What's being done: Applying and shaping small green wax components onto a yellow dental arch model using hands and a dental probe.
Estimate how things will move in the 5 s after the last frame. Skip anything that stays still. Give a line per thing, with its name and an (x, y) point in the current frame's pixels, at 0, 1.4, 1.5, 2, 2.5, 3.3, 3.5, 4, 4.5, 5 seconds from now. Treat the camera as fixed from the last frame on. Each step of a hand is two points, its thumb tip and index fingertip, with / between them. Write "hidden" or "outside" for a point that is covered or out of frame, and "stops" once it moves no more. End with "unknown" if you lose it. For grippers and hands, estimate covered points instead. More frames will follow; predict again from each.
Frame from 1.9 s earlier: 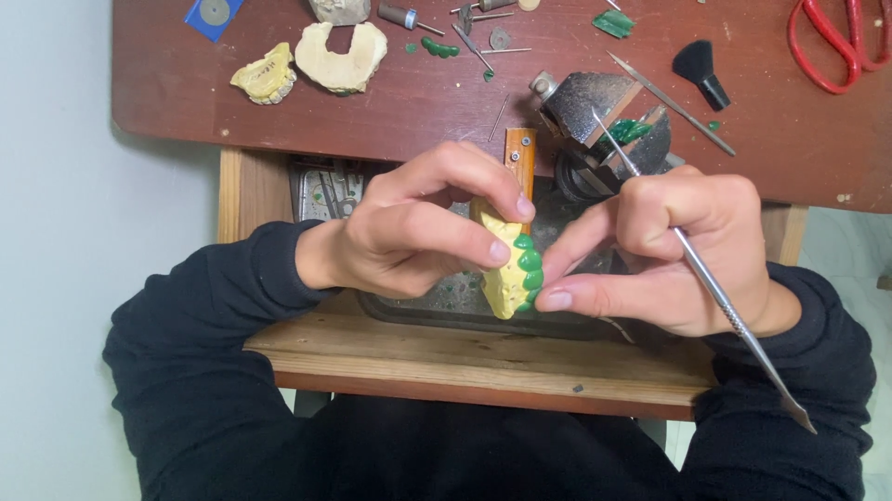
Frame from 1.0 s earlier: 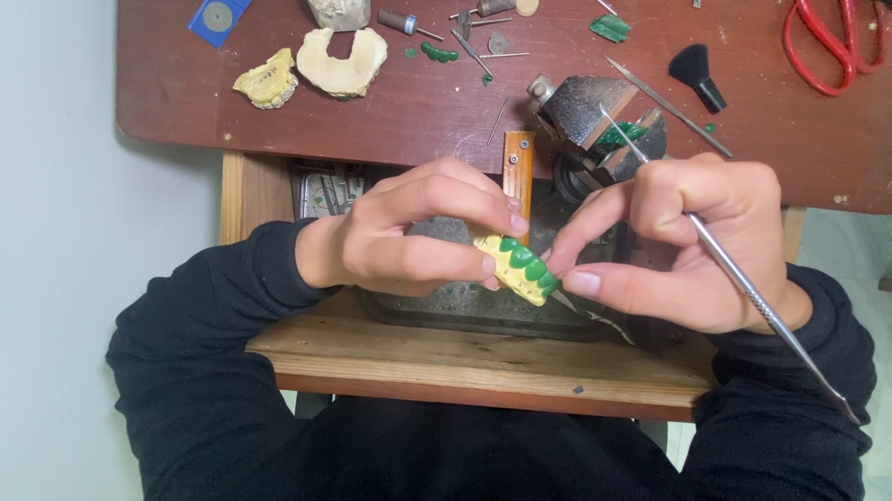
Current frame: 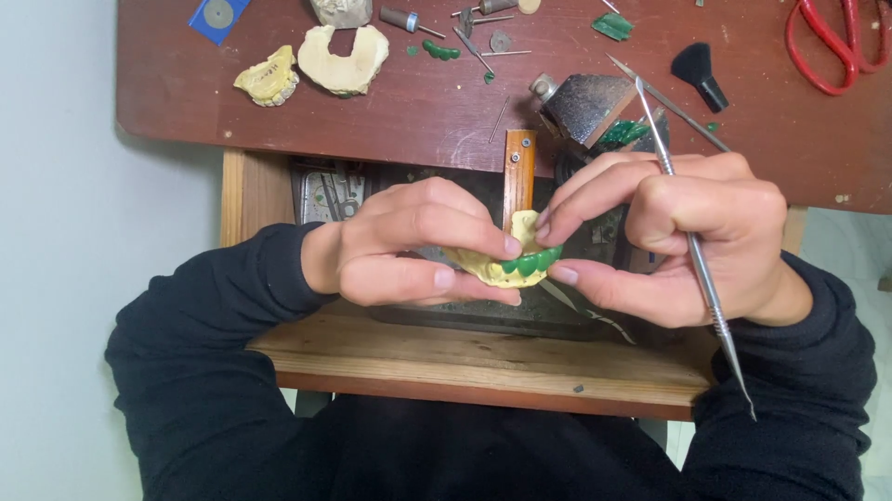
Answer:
yellow dental arch model with green wax teeth: (510, 259) (533, 258) (538, 255) (426, 35) (371, 20) (513, 212) (517, 221) (565, 169) (582, 147) (568, 175)
double-ended steel dental probe: (695, 250) (707, 250) (718, 241) (615, 55) (489, 71) (670, 228) (656, 249) (757, 219) (764, 203) (747, 223)
small green wax tooth: (545, 259) (561, 257) (561, 245) hidden hidden (459, 95) stops
small green wax tooth: (527, 264) (545, 257) (539, 249) (412, 41) (446, 105) (504, 213) (500, 215) (447, 109) (451, 108) (456, 107)
small green wax tooth: (489, 77) (489, 77) (489, 77) (489, 77) (489, 77) (489, 77) (489, 77) (489, 77) (515, 116) (543, 160)
left hand: (521, 294)/(462, 278) (505, 261)/(516, 250) (496, 247)/(520, 237) (411, 70)/(401, 24) (382, 38)/outside (514, 230)/(514, 204) (507, 228)/(511, 207) (454, 112)/(442, 100) (497, 82)/(480, 67) (559, 115)/(543, 113)
right hand: (551, 272)/(682, 262) (558, 263)/(696, 253) (564, 249)/(709, 244) (549, 79)/(612, 48) (494, 104)/(500, 88) (543, 219)/(614, 237) (548, 231)/(612, 257) (599, 181)/(681, 242) (616, 159)/(706, 219) (600, 186)/(683, 235)

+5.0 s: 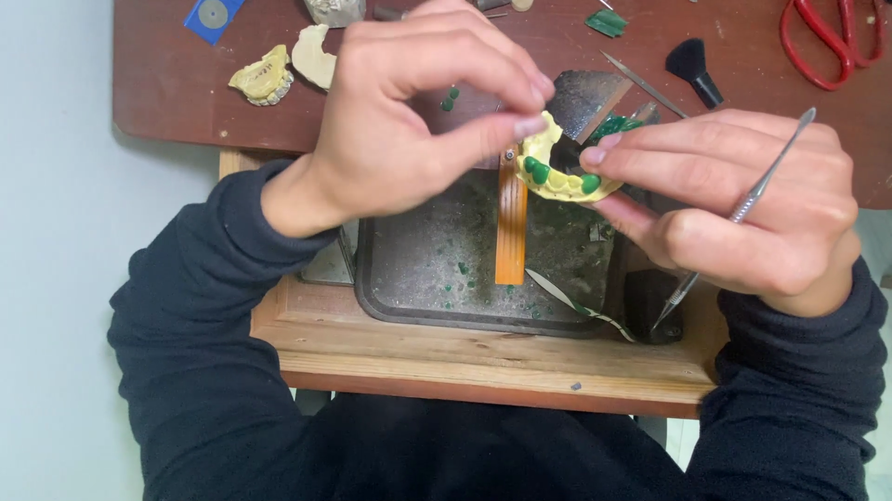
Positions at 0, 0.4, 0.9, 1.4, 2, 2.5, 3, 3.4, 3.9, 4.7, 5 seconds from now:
yellow dental arch model with green wax teeth: (559, 171) (561, 194) (573, 205) (563, 218) (569, 264) (581, 286) (560, 286) (559, 287) (556, 265) (556, 251) (555, 247)
double-ended steel dental probe: (737, 217) (723, 239) (738, 236) (763, 246) (781, 266) (792, 276) (798, 286) (752, 275) (748, 271) stops
small green wax tooth: (532, 157) (559, 196) (565, 205) (572, 214) (572, 253) (580, 279) (577, 286) (574, 294) (567, 298) (572, 277) (572, 273)
left hand: (549, 111)/(533, 109) (573, 205)/(568, 181) (564, 215)/(578, 186) (558, 240)/(571, 203) (561, 284)/(573, 237) (560, 311)/(579, 263) (550, 307)/(575, 250) (537, 299)/(590, 245) (529, 281)/(564, 213) (548, 320)/(569, 197) (554, 307)/(562, 194)
right hand: (590, 182)/(674, 230) (581, 203)/(628, 224) (586, 207)/(629, 225) (584, 228)/(657, 262) (597, 305)/(730, 290) (613, 321)/(735, 303) (608, 312)/(728, 313) (599, 294)/(734, 272) (590, 306)/(725, 258) (585, 275)/(724, 256) (581, 274)/(726, 254)

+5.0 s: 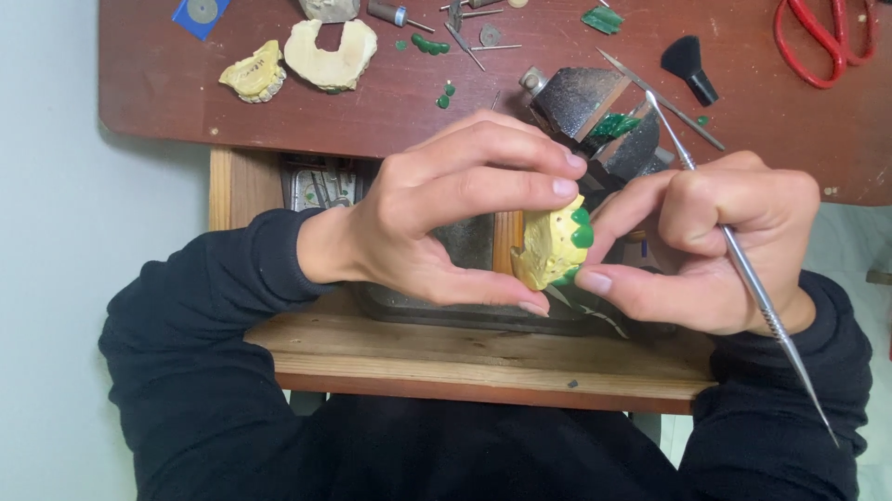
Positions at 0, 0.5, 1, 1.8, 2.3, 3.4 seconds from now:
yellow dental arch model with green wax teeth: (553, 246) (499, 108) (513, 105) (537, 101) (561, 126) (569, 193)
double-ended steel dental probe: (742, 267) (757, 161) (634, 91) (737, 152) (761, 189) (759, 233)
small green wax tooth: (449, 89) (449, 89) (449, 89) (449, 89) hidden (583, 196)
small green wax tooth: (571, 273) (582, 129) hidden hidden hidden (377, 104)
left hand: (553, 307)/(561, 194) (521, 189)/(478, 52) unknown
right hand: (579, 273)/(725, 253) (576, 130)/(736, 165) (516, 71)/(639, 74) (557, 137)/(656, 174) (599, 155)/(678, 215) (603, 198)/(682, 257)

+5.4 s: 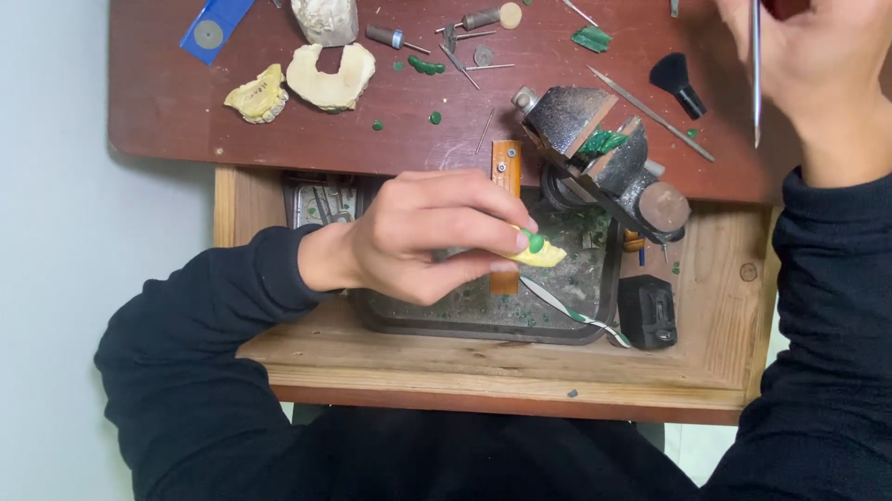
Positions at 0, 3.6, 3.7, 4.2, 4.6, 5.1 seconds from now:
yellow dental arch model with green wax teeth: (532, 249) (512, 266) (508, 271) (514, 264) (557, 258) (566, 277)
small green wax tooth: hidden hidden hidden (498, 265) (519, 288) (543, 314)
left hand: (517, 261)/(521, 248) (500, 292)/(492, 259) (500, 295)/(496, 264) (497, 288)/(487, 243) (520, 284)/(544, 297) (539, 311)/(547, 325)

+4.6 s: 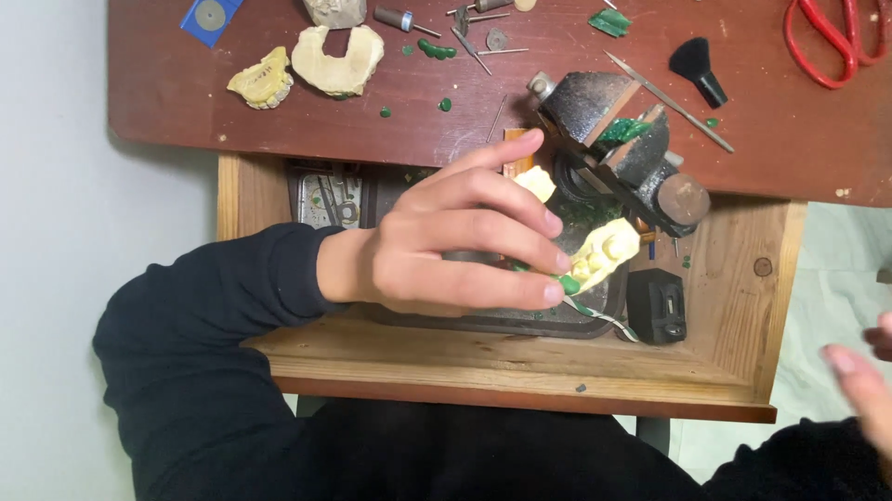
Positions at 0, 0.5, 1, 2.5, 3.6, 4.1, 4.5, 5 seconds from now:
yellow dental arch model with green wax teeth: (574, 248) (581, 268) (582, 270) (571, 293) (580, 280) (596, 296) (603, 303) (612, 309)
small green wax tooth: (531, 278) (556, 307) (548, 295) hidden hidden hidden hidden hidden
left hand: (535, 274)/(560, 289) (553, 303)/(562, 317) (538, 283)/(532, 295) (529, 295)/(504, 348) (532, 295)/(506, 311) (529, 290)/(526, 325) (532, 289)/(533, 320) (545, 290)/(541, 302)
right hand: (796, 384)/(866, 318) (595, 323)/(617, 290) (612, 340)/(608, 307) (613, 354)/(601, 324) (612, 336)/(607, 308) (596, 360)/(598, 332) (618, 375)/(590, 350) (576, 366)/(583, 349)

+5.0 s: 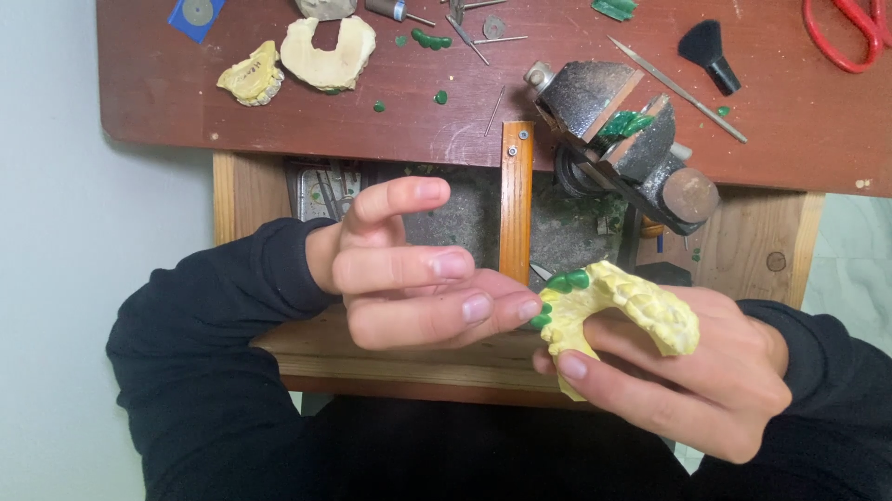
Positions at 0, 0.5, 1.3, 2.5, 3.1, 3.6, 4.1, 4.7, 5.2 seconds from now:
yellow dental arch model with green wax teeth: (606, 313) (588, 313) (566, 297) (563, 274) (550, 303) (520, 310) (522, 287) (505, 276) (505, 280)
small green wax tooth: hidden hidden hidden hidden hidden (510, 299) (519, 289) (487, 178) (465, 101)
left hand: (537, 293)/(530, 307) (533, 267)/(514, 312) (516, 256)/(517, 320) (545, 315)/(543, 279) (531, 335)/(533, 287) (519, 335)/(503, 312) (521, 298)/(520, 281) (476, 137)/(453, 130) (379, 69)/(361, 56)
right hand: (571, 370)/(577, 354) (565, 364)/(558, 351) (556, 351)/(554, 340) (609, 284)/(581, 257) (547, 325)/(552, 278) (530, 327)/(527, 294) (543, 297)/(537, 277) (532, 295)/(528, 280) (540, 303)/(528, 286)

